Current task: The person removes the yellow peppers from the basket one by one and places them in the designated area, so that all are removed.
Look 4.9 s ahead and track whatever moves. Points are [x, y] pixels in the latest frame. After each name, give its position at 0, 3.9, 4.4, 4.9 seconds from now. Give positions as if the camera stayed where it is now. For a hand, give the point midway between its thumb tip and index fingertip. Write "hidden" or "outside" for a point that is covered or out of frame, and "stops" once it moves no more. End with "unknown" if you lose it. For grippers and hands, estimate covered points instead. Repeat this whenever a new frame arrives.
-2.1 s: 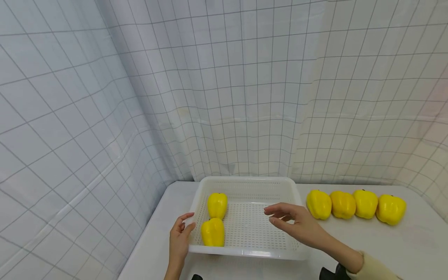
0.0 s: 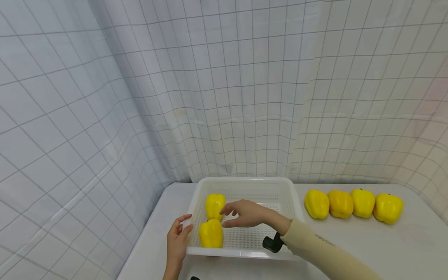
yellow bell pepper: [211, 234] [214, 233] [215, 228] [219, 221]

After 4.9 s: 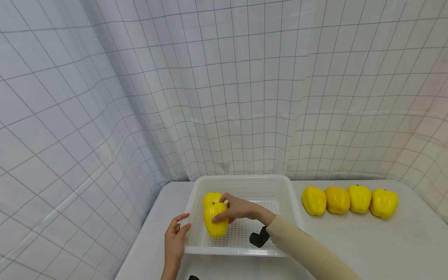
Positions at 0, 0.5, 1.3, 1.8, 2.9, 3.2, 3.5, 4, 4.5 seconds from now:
yellow bell pepper: [216, 220] [221, 211] [236, 200] [256, 196] [302, 193] [311, 197] [316, 203] [320, 216] [323, 225]
right hand: [207, 212] [212, 202] [227, 191] [247, 187] [295, 183] [304, 187] [310, 192] [313, 207] [315, 214]

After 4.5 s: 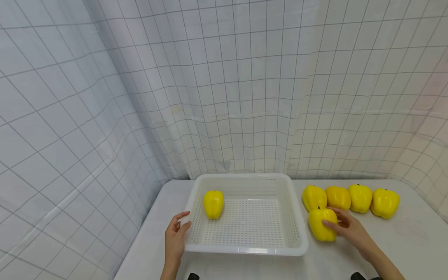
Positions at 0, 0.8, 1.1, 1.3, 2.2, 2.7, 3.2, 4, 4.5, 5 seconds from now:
right hand: [315, 213] [318, 217] [318, 216] [319, 216] [318, 217] [319, 217] [326, 209] [292, 193] [259, 191] [234, 190]

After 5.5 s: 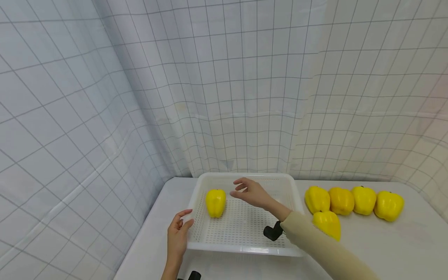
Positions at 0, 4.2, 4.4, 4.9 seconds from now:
yellow bell pepper: [216, 203] [221, 199] [223, 197] [228, 192]
right hand: [221, 189] [211, 195] [213, 193] [219, 187]

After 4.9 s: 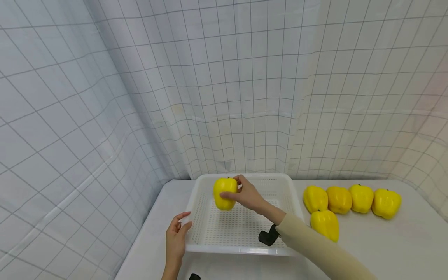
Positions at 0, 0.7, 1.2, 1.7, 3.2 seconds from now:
yellow bell pepper: [225, 194] [251, 188] [287, 192] [316, 198] hidden
right hand: [217, 188] [241, 182] [280, 186] [311, 191] unknown

